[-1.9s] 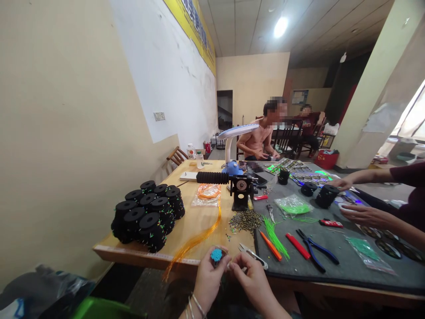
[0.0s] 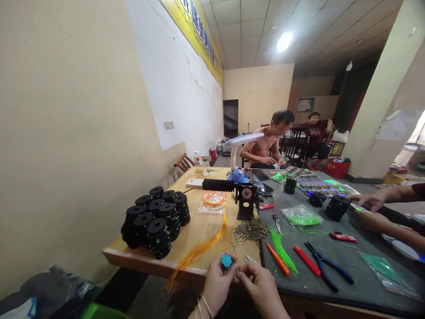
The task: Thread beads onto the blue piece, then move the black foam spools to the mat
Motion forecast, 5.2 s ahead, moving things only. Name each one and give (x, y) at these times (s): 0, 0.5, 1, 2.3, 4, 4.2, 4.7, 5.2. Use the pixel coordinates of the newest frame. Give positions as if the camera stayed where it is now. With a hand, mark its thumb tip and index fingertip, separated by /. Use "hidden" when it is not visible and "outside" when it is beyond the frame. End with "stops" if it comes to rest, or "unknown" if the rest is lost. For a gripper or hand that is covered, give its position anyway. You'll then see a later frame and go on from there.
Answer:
small blue flower-shaped piece: (226, 261) (234, 267) (234, 270) (232, 274) (231, 273) (229, 271) (229, 271) (237, 280)
long plain red lighter: (307, 261) (307, 261) (307, 261) (307, 261) (307, 261) (305, 258) (299, 250) (268, 293)
left hand: (240, 264)/(236, 260) (247, 274)/(244, 271) (245, 274)/(245, 273) (249, 276)/(245, 279) (248, 277)/(242, 277) (247, 275)/(242, 276) (244, 272)/(240, 275) (251, 282)/(249, 287)
right hand: (238, 273)/(239, 280) (239, 251)/(238, 249) (239, 248)/(240, 255) (254, 281)/(247, 261) (269, 271)/(262, 260) (299, 256)/(294, 253) (297, 255)/(292, 256) (267, 272)/(261, 304)

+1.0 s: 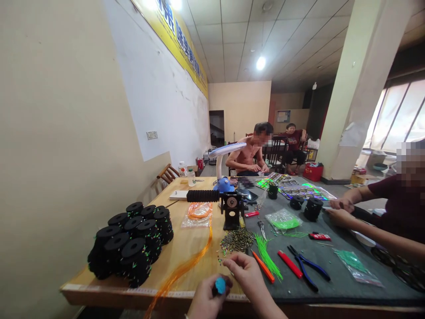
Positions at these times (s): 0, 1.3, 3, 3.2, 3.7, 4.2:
small blue flower-shaped piece: (220, 285) (217, 291) (216, 289) (213, 287) (213, 287) (222, 296)
long plain red lighter: (290, 264) (290, 264) (290, 264) (288, 261) (282, 254) (254, 305)
left hand: (230, 288)/(231, 287) (235, 289)/(231, 293) (232, 290)/(228, 291) (232, 288)/(227, 290) (229, 285)/(226, 290) (236, 296)/(235, 302)
right hand: (224, 260)/(226, 268) (239, 294)/(233, 273) (254, 280)/(248, 270) (282, 260)/(277, 258) (280, 259)/(276, 261) (252, 282)/(248, 318)

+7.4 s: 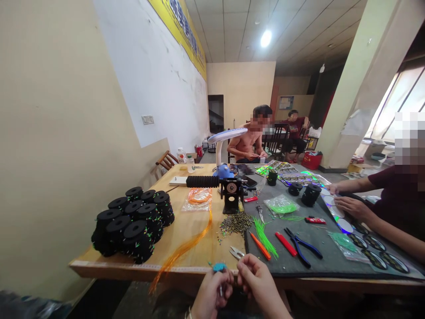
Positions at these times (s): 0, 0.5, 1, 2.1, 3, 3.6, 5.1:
small blue flower-shaped piece: (218, 267) (222, 269) (218, 266) (218, 269) (208, 256) (213, 266) (212, 249)
left hand: (230, 272)/(230, 280) (233, 270)/(232, 281) (230, 265)/(226, 278) (231, 270)/(229, 273) (221, 247)/(222, 252) (230, 265)/(228, 269) (227, 251)/(222, 254)
right hand: (237, 261)/(240, 269) (231, 264)/(235, 273) (236, 273)/(235, 267) (236, 271)/(235, 266) (225, 285)/(230, 297) (229, 268)/(227, 283) (227, 259)/(224, 258)

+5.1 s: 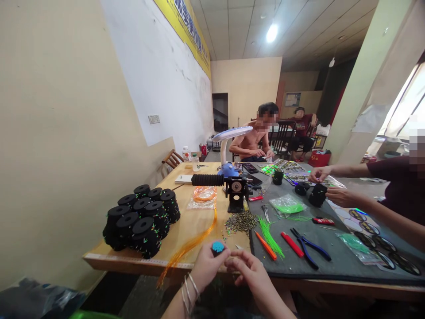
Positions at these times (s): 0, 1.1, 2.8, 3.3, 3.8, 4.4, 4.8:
small blue flower-shaped piece: (217, 247) (217, 230) (274, 214) (278, 216) (257, 210) (222, 261) (224, 261)
left hand: (232, 250)/(227, 253) (228, 231)/(225, 233) (277, 220)/(274, 219) (280, 220)/(277, 217) (267, 217)/(264, 218) (236, 265)/(234, 269) (239, 266)/(237, 268)
right hand: (232, 258)/(229, 257) (243, 260)/(246, 269) (241, 263)/(244, 270) unknown

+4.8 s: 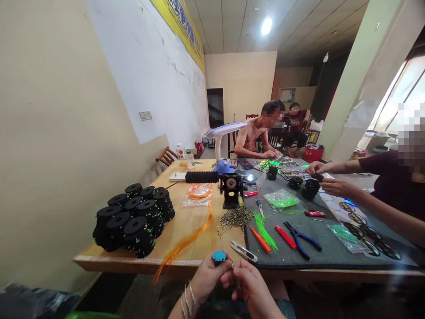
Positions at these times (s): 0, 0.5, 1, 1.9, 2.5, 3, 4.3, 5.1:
left hand: (233, 260)/(231, 263) (234, 261)/(232, 265) (234, 264)/(233, 265) (233, 265)/(231, 268) (231, 255)/(227, 258) (233, 254)/(230, 258) (237, 266)/(232, 266) (238, 269)/(234, 267)
right hand: (231, 266)/(234, 273) (234, 268)/(235, 273) (233, 264)/(232, 272) (234, 262)/(234, 274) (232, 268)/(234, 274) (235, 260)/(237, 268) (239, 272)/(241, 278) (240, 274)/(243, 279)

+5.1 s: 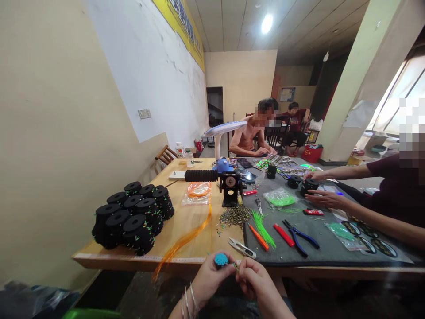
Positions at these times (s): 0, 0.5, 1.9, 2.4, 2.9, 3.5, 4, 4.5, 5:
small blue flower-shaped piece: (221, 260) (224, 262) (210, 252) (230, 266) (219, 256) (223, 264) (221, 259) (229, 273) (221, 259)
left hand: (237, 266)/(234, 264) (239, 269)/(237, 265) (224, 250)/(222, 246) (240, 267)/(242, 260) (239, 261)/(235, 252) (239, 266)/(236, 267) (237, 258)/(233, 265) (240, 269)/(242, 273) (238, 261)/(234, 267)
right hand: (239, 271)/(241, 276) (237, 264)/(242, 273) (241, 260)/(246, 267) (240, 258)/(246, 267) (238, 261)/(239, 264) (242, 266)/(243, 274) (246, 262)/(247, 271) (239, 263)/(242, 274) (240, 264)/(240, 268)

